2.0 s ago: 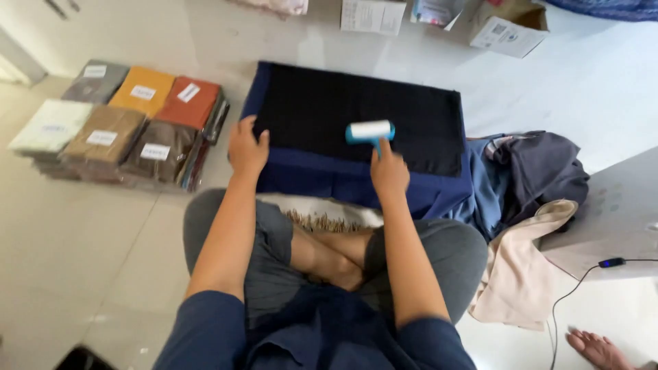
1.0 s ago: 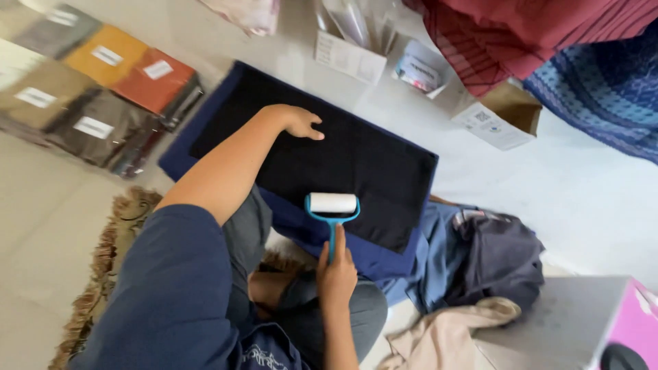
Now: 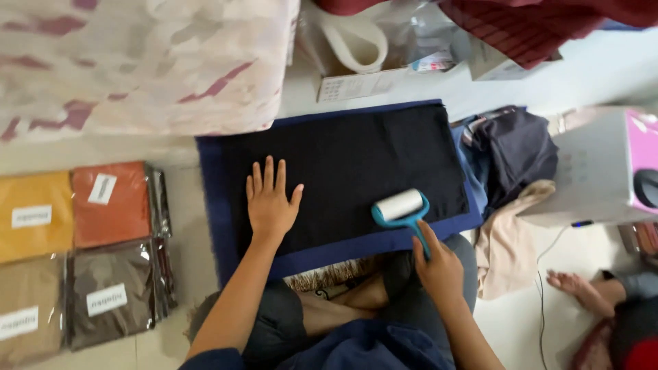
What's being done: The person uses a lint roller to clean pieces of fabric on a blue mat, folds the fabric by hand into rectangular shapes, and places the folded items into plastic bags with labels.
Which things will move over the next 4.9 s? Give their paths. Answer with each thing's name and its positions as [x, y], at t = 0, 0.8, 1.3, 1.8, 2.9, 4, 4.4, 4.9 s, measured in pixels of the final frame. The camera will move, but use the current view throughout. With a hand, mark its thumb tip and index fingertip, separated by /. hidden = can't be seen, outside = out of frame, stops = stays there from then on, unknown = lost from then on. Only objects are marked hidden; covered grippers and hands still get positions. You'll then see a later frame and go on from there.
blue lint roller: [404, 215] [427, 155] [460, 178] [448, 147] [551, 72] stops
black fabric: [344, 180] [344, 180] [344, 180] [344, 180] [344, 180] [347, 168] [368, 229] [351, 203]
left hand: [301, 186]/[281, 163] [296, 187]/[285, 170] [277, 200]/[256, 182] [275, 201]/[254, 181] [256, 266]/[254, 250] [240, 222]/[234, 218] [229, 284]/[220, 273] [258, 239]/[255, 237]
right hand: [413, 239]/[417, 222] [424, 175]/[431, 161] [456, 197]/[462, 185] [446, 166]/[452, 152] [541, 127]/[578, 73] [473, 195]/[472, 193] [518, 214]/[517, 214] [454, 198]/[453, 198]

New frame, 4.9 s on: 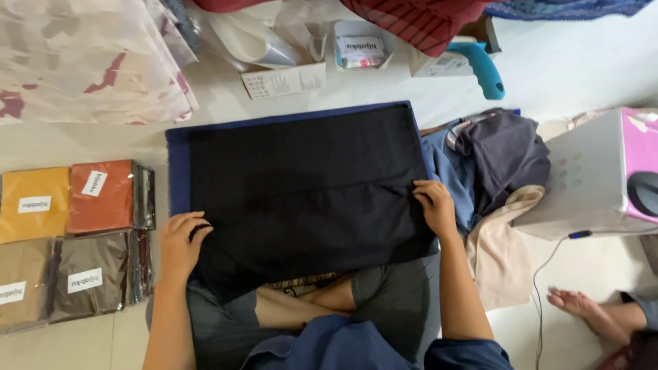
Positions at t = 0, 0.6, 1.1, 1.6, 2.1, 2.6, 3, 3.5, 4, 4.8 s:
black fabric: [308, 195] [309, 199] [314, 222] [308, 186] [317, 193] [323, 190] [323, 188] [313, 177] [308, 201] [331, 229]
left hand: [210, 224]/[208, 222] [193, 239]/[186, 233] [161, 274]/[161, 266] [196, 142]/[191, 144] [186, 147]/[186, 154] [196, 141]/[195, 143] [197, 135]/[191, 133] [187, 125]/[180, 128] [154, 155]/[145, 161] outside
right hand: [416, 192]/[413, 192] [439, 200]/[437, 202] [492, 219]/[488, 224] [409, 113]/[411, 110] [398, 106]/[403, 103] [415, 108]/[418, 107] [414, 110]/[414, 108] [411, 101]/[412, 97] [481, 120]/[477, 122] outside

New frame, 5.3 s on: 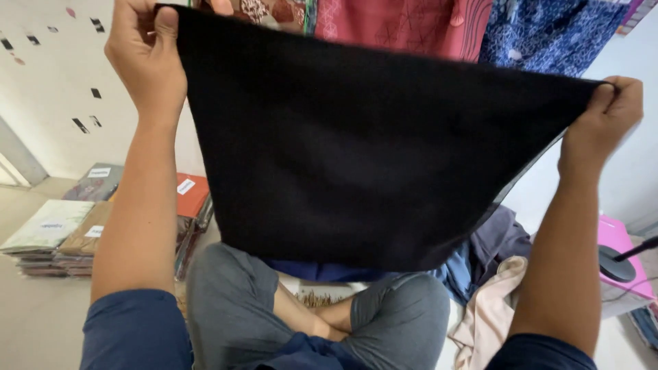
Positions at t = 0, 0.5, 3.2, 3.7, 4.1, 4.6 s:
blue lint roller: hidden hidden [430, 126] [272, 202] [265, 191] [314, 209]
black fabric: [360, 154] [401, 150] [326, 222] stops
left hand: [167, 6]/[160, 23] outside [239, 218]/[228, 202] [231, 203]/[225, 198] [249, 216]/[247, 212] [247, 218]/[245, 215]
right hand: [615, 88]/[606, 89] [642, 88]/outside [449, 175]/[463, 169] [281, 217]/[279, 206] [275, 206]/[274, 193] [320, 224]/[321, 213]

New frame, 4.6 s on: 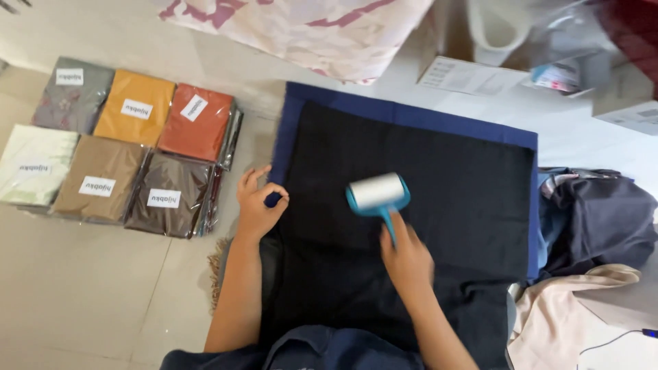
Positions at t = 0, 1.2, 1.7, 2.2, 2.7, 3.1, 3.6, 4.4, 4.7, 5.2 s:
blue lint roller: [380, 201] [411, 132] [450, 277] [459, 137] [499, 264] [501, 147] [513, 276] [581, 168] outside outside
left hand: [285, 198]/[282, 197] [340, 188]/[336, 162] [341, 191]/[337, 162] [340, 190]/[335, 163] [337, 191]/[333, 163] [340, 191]/[334, 163] [336, 192]/[331, 165] [336, 189]/[332, 161] [337, 189]/[333, 159] [318, 147]/[317, 133]
right hand: [386, 228]/[390, 212] [412, 161]/[420, 144] [456, 308]/[460, 286] [460, 163]/[468, 147] [500, 295]/[508, 273] [503, 169]/[510, 155] [519, 307]/[526, 286] [606, 199]/[617, 178] outside outside

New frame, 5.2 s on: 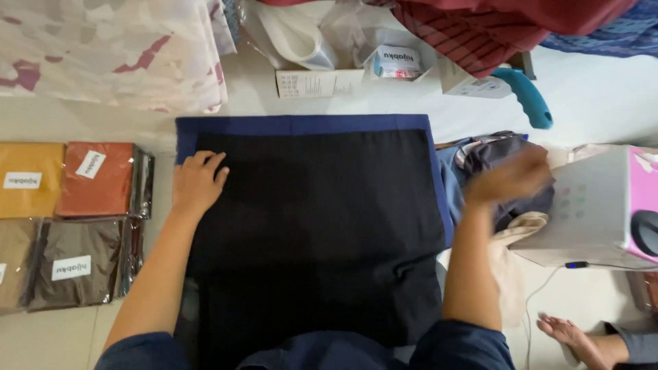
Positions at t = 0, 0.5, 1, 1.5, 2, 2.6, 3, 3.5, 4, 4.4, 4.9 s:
black fabric: [317, 242] [315, 241] [318, 272] [323, 288] [321, 292] [320, 287] [322, 311] [341, 297] [340, 341] [335, 269] [315, 193]
left hand: [226, 170]/[223, 157] [208, 147]/[208, 137] [176, 216]/[177, 212] [183, 320]/[189, 319] [187, 333]/[190, 323] [206, 230]/[200, 225] [178, 252]/[174, 246] [134, 254]/[122, 254] [39, 311]/[40, 271] [101, 215]/[97, 194] [204, 124]/[190, 128]
right hand: [520, 133]/[534, 121] [411, 141]/[410, 131] [473, 189]/[460, 190] [463, 276]/[450, 281] [448, 292]/[440, 289] [425, 208]/[427, 200] [465, 227]/[462, 229] [555, 231]/[551, 237] [634, 256]/[623, 255] [582, 183]/[566, 178] [424, 118]/[427, 123]

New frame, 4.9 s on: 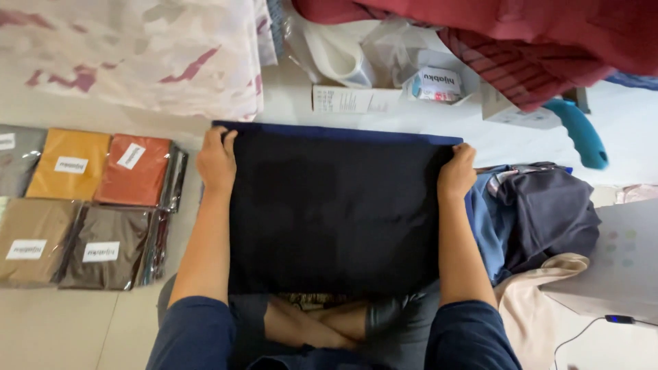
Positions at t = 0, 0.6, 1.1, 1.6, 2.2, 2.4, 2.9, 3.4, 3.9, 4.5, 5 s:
blue lint roller: [572, 120] [572, 120] [572, 120] [566, 101] [262, 185] [235, 147] [324, 235] [309, 139] [372, 209] [384, 211] [415, 151]
left hand: [236, 132]/[223, 134] [324, 175]/[327, 152] [241, 186]/[229, 165] [221, 225]/[212, 205] [222, 219]/[223, 209] [220, 220]/[220, 209] [228, 216]/[224, 213] [259, 176]/[254, 153] [263, 179]/[255, 157] stops
right hand: [459, 145]/[462, 150] [331, 175]/[329, 158] [474, 177]/[486, 164] [575, 124]/[576, 93] [276, 203]/[273, 189] [250, 165]/[245, 149] [337, 262]/[332, 243] [313, 165]/[316, 149] [377, 237]/[379, 220] [387, 243]/[390, 224] [416, 176]/[421, 160]

